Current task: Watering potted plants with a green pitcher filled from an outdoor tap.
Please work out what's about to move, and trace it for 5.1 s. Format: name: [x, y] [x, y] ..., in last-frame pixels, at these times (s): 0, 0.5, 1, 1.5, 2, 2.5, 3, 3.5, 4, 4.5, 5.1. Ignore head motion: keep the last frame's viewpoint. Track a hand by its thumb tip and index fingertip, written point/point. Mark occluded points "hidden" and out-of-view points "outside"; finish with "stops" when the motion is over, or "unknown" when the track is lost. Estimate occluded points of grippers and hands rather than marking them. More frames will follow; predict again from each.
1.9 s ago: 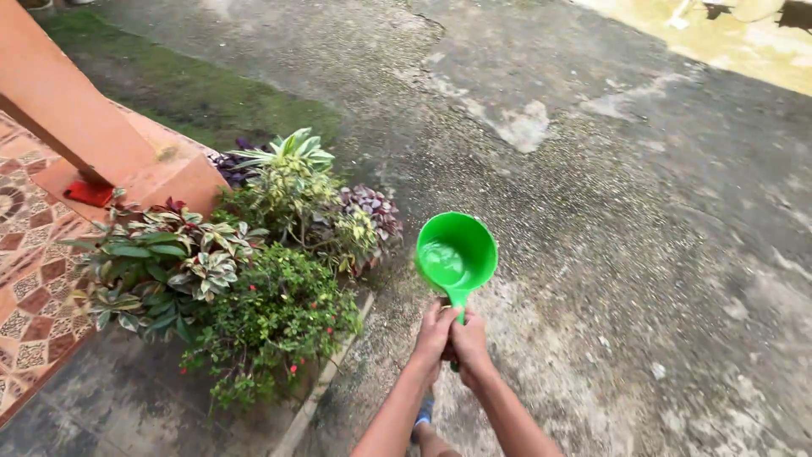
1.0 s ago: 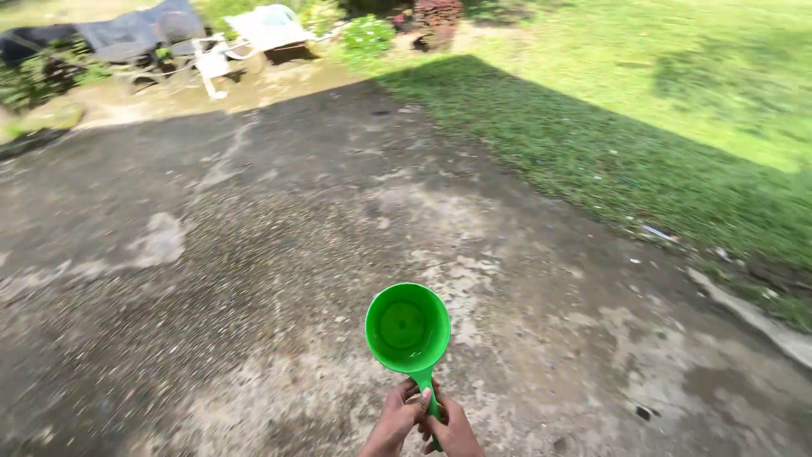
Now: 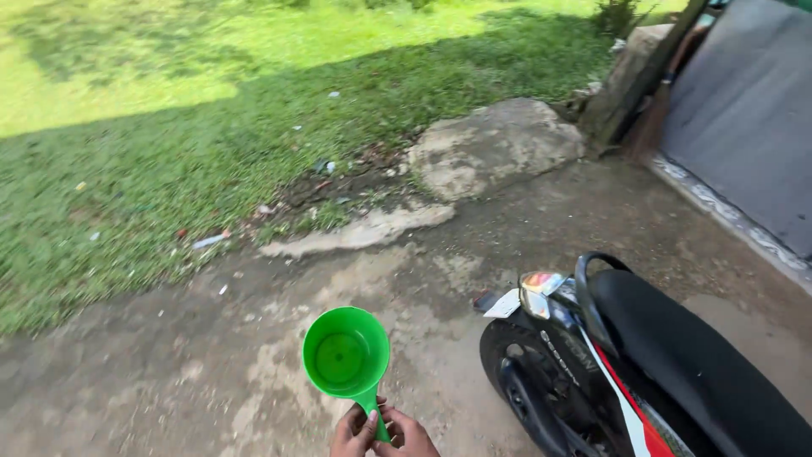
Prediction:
green plastic dipper pitcher: [346, 357] [433, 201] [447, 123] [468, 73] [522, 44] [563, 14] [591, 12] [590, 37] [584, 67] [595, 77] [597, 75]
left hand: [373, 412]/[380, 399] [434, 238]/[439, 238] [452, 147]/[456, 148] [466, 90]/[471, 93] [513, 49]/[517, 56] [553, 20]/[556, 28] [580, 16]/[582, 21] [585, 40]/[588, 44] [580, 68]/[582, 71] [588, 76]/[589, 80] [587, 74]/[588, 77]
right hand: [377, 445]/[375, 412] [431, 242]/[428, 233] [465, 144]/[459, 145] [493, 92]/[490, 93] [537, 69]/[534, 72] [569, 23]/[566, 27] [598, 10]/[600, 17] [606, 22]/[607, 28] [616, 58]/[611, 61] [612, 52]/[613, 52] [613, 52]/[613, 53]

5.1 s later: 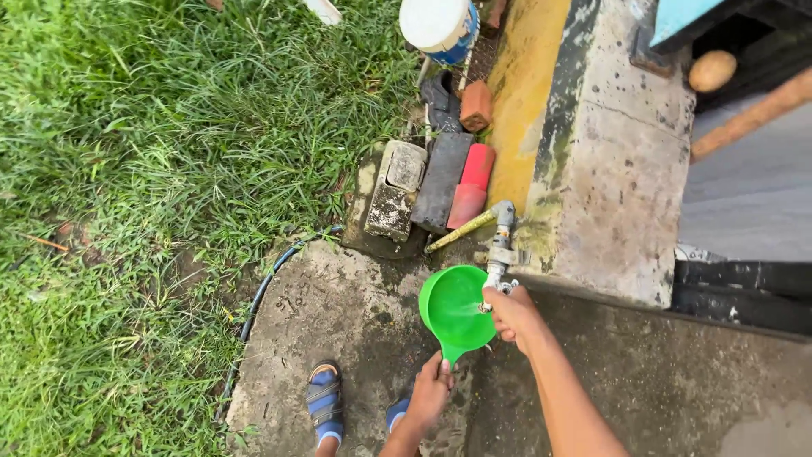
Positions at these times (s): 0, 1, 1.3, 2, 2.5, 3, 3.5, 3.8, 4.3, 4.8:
right hand: [484, 292]/[491, 307] [485, 295]/[491, 309] [486, 295]/[492, 309] [487, 296]/[493, 308] [487, 296]/[493, 309] [487, 295]/[494, 309] [487, 296]/[493, 310] [487, 296]/[491, 309] [487, 292]/[488, 306] [493, 316]/[505, 285]

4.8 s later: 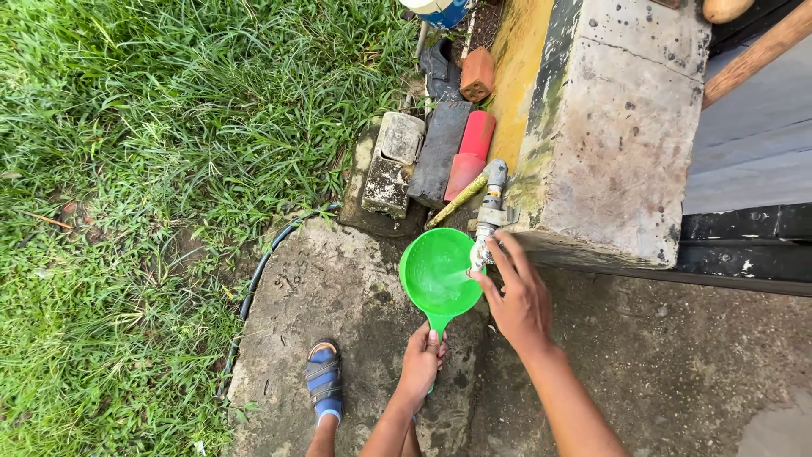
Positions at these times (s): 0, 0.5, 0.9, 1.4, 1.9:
green plastic dipper pitcher: [441, 277] [444, 280] [427, 277] [393, 304] outside
left hand: [438, 329]/[447, 336] [440, 334]/[448, 341] [430, 334]/[442, 340] [378, 377]/[385, 354] outside
right hand: [479, 272]/[492, 238] [483, 260]/[487, 228] [469, 269]/[506, 243] [376, 376]/[359, 374] outside

